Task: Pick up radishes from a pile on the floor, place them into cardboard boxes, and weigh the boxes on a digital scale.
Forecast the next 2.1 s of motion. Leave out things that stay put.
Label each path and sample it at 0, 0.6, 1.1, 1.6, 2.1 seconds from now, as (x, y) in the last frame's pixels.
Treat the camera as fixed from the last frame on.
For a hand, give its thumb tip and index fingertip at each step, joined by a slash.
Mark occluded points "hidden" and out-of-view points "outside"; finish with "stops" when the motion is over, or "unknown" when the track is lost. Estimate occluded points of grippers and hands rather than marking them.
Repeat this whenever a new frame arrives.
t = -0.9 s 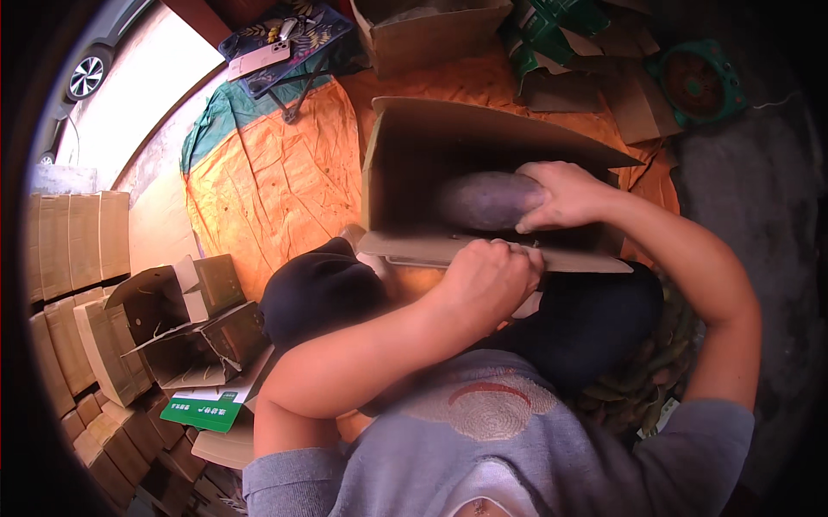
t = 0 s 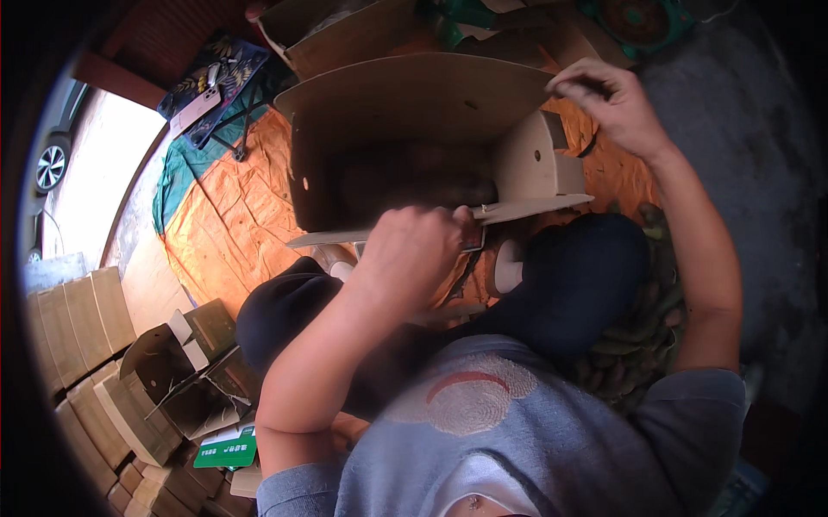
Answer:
open cardboard box with green printed side: (427, 155) (449, 147) (432, 154) (352, 129) (379, 144)
left hand: (437, 239)/(450, 218) (382, 101)/(381, 68) (257, 96)/(238, 33) (165, 186)/(169, 181) (175, 198)/(166, 193)
right hand: (563, 88)/(553, 80) (606, 312)/(589, 309) (564, 321)/(562, 321) (604, 333)/(610, 314) (608, 320)/(616, 301)

